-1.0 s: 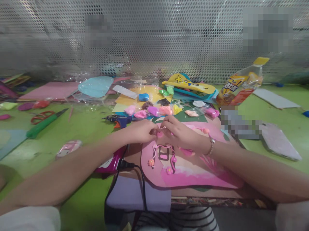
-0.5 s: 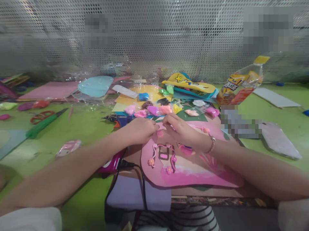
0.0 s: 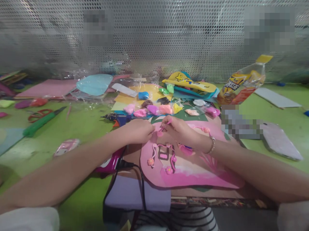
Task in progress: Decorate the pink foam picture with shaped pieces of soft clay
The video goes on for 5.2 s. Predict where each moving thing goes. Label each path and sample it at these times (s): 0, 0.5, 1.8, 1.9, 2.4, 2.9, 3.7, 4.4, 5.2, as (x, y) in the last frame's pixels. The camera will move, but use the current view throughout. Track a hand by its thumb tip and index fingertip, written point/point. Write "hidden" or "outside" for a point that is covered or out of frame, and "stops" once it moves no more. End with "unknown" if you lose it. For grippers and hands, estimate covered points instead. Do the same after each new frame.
left hand: (151, 132)/(147, 136) (151, 133)/(147, 137) (150, 133)/(147, 138) (151, 133)/(147, 138) (150, 133)/(147, 138) (155, 132)/(153, 134) (159, 141)/(152, 137) (159, 142)/(153, 137) (161, 144)/(154, 134)
right hand: (163, 125)/(164, 128) (163, 127)/(164, 131) (162, 129)/(161, 135) (163, 129)/(161, 134) (162, 132)/(157, 136) (167, 123)/(169, 129) stops

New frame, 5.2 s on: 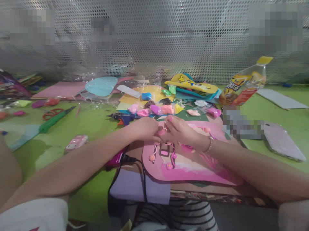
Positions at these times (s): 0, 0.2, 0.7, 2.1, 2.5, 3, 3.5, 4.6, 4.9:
left hand: (162, 141)/(156, 132) (163, 141)/(156, 134) (164, 141)/(153, 136) (163, 143)/(155, 134) (160, 139)/(156, 131) (163, 144)/(153, 138) (161, 143)/(155, 136) stops

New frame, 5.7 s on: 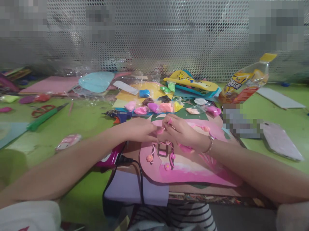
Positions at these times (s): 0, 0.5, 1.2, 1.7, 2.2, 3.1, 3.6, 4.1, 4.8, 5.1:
thin pink clay sculpting tool: (168, 124) (161, 116) (165, 130) (164, 127) (161, 118) (164, 126) (162, 130) stops
left hand: (157, 141)/(154, 135) (157, 136)/(155, 132) (155, 131)/(157, 131) (155, 132)/(157, 132) (152, 130)/(150, 133) (156, 133)/(155, 134) (158, 134)/(162, 132) (158, 134)/(165, 129) (158, 134)/(164, 129) (159, 134)/(161, 132)
right hand: (166, 123)/(166, 130) (168, 120)/(162, 121) (167, 130)/(172, 134) (168, 133)/(176, 137) (166, 124)/(162, 121) (167, 128)/(171, 134) (168, 146)/(164, 144) (171, 150)/(164, 145) (166, 135)/(169, 143) (167, 135)/(171, 142)

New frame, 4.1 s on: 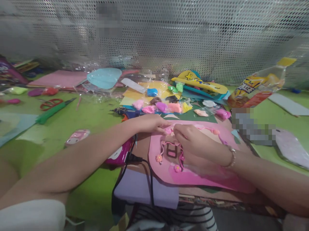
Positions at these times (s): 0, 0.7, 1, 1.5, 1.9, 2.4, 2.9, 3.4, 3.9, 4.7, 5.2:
thin pink clay sculpting tool: (173, 130) (173, 129) (173, 130) (173, 129) (174, 129) (177, 123) (177, 125) (175, 123) (174, 125) (173, 130) (174, 132)
left hand: (167, 134)/(173, 130) (167, 134)/(172, 130) (168, 134)/(169, 132) (166, 134)/(167, 133) (167, 134)/(169, 133) (165, 133)/(165, 134) (165, 137)/(168, 136) (164, 130)/(169, 126) (164, 130)/(164, 129) (166, 133)/(164, 133) (167, 134)/(163, 132)
right hand: (180, 151)/(173, 145) (177, 135)/(180, 144) (177, 135)/(182, 143) (177, 132)/(180, 139) (178, 133)/(179, 141) (182, 123)/(185, 131) (182, 122)/(183, 128) (182, 113)/(182, 124) (176, 123)/(177, 127) (175, 128)/(174, 133) (173, 136)/(173, 140)

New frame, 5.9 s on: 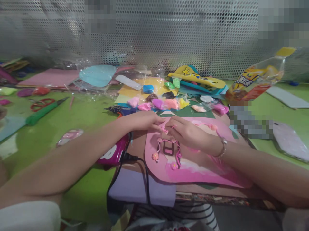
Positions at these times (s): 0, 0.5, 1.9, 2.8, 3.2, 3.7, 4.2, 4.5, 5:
left hand: (163, 131)/(159, 131) (162, 130)/(161, 130) (158, 131)/(156, 129) (159, 132)/(151, 127) (157, 131)/(152, 127) (156, 132)/(152, 127) (159, 135)/(153, 128) (159, 135)/(153, 129) (159, 130)/(156, 129)
right hand: (168, 129)/(166, 132) (169, 136)/(165, 138) (170, 131)/(163, 136) (172, 125)/(161, 127) (172, 126)/(160, 127) (174, 120)/(169, 126) (175, 117)/(173, 125) (175, 117)/(173, 125) (174, 121)/(171, 127)

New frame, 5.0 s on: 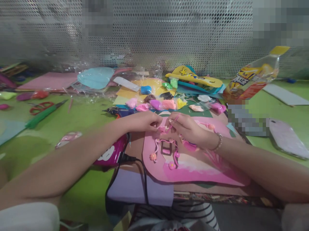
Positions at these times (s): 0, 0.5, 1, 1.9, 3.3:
left hand: (157, 131)/(154, 129) (157, 131)/(158, 132) (155, 123)/(153, 125) (151, 118)/(149, 121) (158, 129)/(152, 129)
right hand: (170, 121)/(168, 128) (167, 125)/(164, 130) (176, 112)/(173, 122) (172, 128)/(168, 134) (172, 124)/(169, 128)

